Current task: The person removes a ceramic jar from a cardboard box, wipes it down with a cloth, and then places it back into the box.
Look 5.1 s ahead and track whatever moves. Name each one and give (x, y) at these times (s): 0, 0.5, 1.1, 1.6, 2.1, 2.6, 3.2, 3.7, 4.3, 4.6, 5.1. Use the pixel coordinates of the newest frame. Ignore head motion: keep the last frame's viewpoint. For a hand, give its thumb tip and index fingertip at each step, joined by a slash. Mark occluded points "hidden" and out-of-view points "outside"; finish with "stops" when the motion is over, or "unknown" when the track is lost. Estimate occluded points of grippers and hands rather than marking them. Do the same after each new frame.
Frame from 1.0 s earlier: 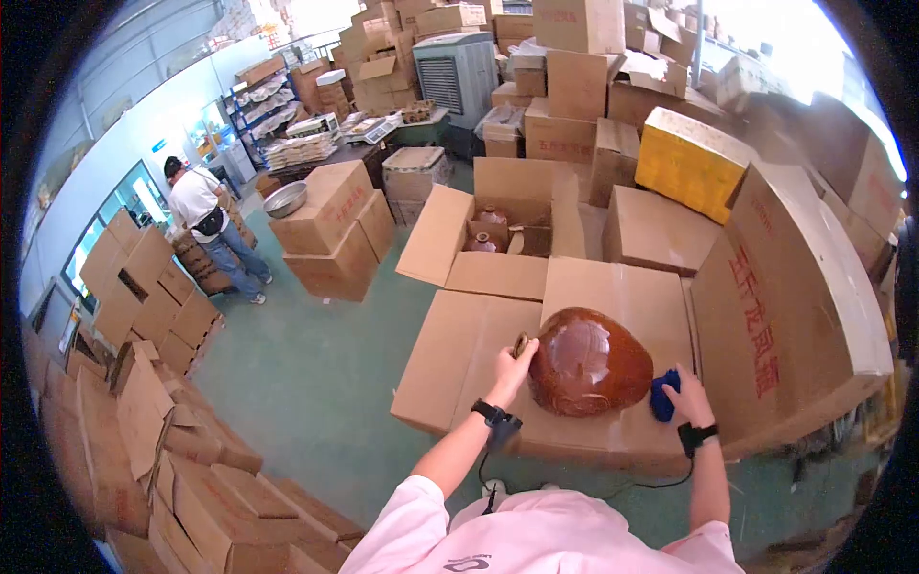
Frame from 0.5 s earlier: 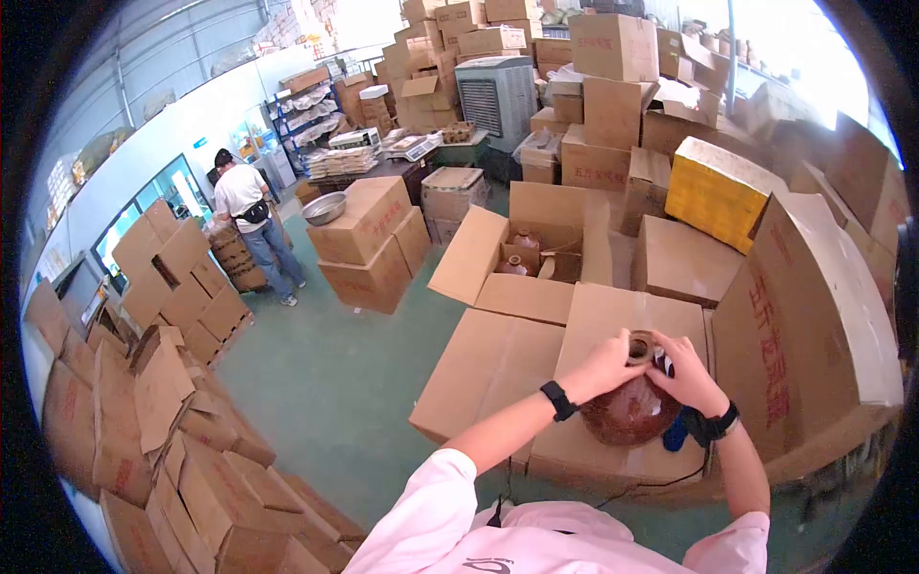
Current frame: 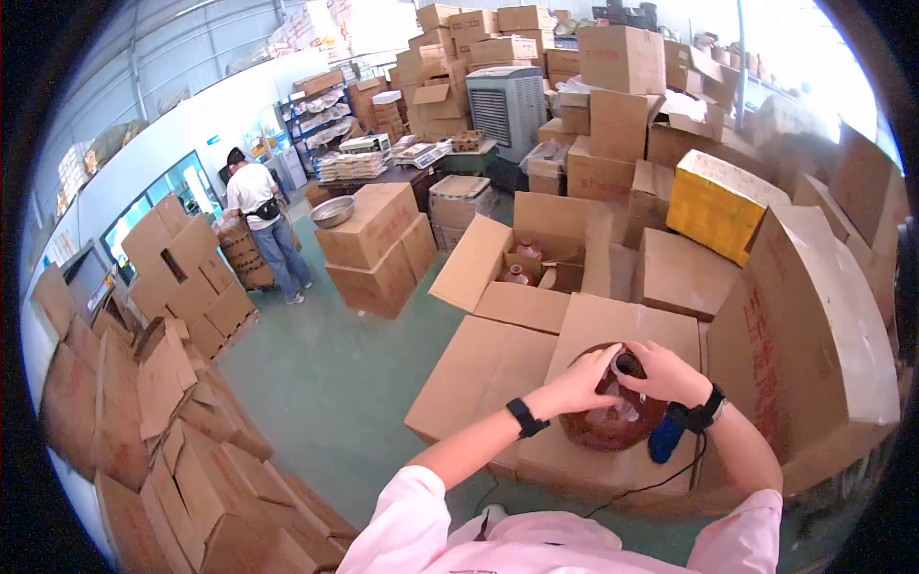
brown glazed ceramic jar: (612, 400) (596, 410) (429, 441) (380, 384) (378, 324) (376, 289) (427, 279) (455, 264) (484, 227) (494, 202) (509, 206)
cardboard box with dividers: (537, 268) (537, 268) (537, 268) (537, 268) (537, 268) (537, 268) (537, 268) (537, 268) (531, 268) (519, 248) (518, 251)
left hand: (619, 399)/(622, 344) (458, 462)/(446, 450) (321, 499)/(317, 498) (313, 429)/(312, 429) (314, 355)/(315, 355) (345, 304)/(348, 304) (425, 264)/(429, 265) (479, 274)/(485, 276) (489, 283)/(495, 282) (482, 267)/(485, 268) (458, 286)/(471, 289)
right hand: (622, 382)/(631, 348) (613, 405)/(613, 370) (448, 428)/(451, 397) (391, 381)/(395, 358) (389, 330)/(399, 315) (384, 302)/(394, 292) (422, 299)/(434, 294) (442, 285)/(455, 280) (474, 242)/(487, 234) (491, 210)/(503, 200) (521, 211)/(532, 205)

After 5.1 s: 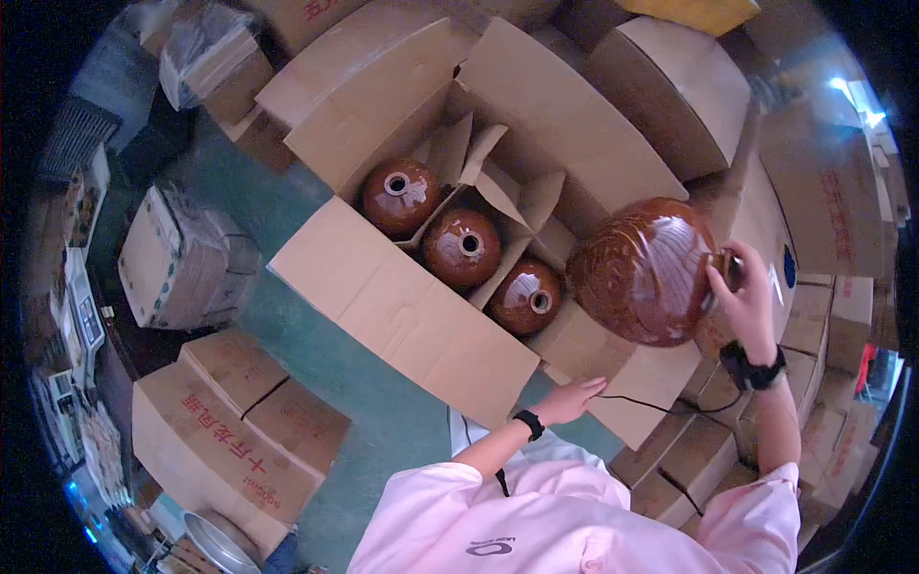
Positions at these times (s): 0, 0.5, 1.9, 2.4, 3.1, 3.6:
brown glazed ceramic jar: (646, 271) (600, 220) (567, 229) (576, 233) hidden hidden
left hand: (586, 401)/(603, 382) (583, 403)/(603, 383) (582, 403)/(596, 379) (574, 389)/(575, 361) (442, 397)/(416, 388) (456, 400)/(423, 395)
right hand: (714, 271)/(729, 243) (627, 217)/(644, 202) (578, 240)/(588, 225) (627, 297)/(625, 282) (598, 376)/(594, 354) (606, 411)/(604, 396)

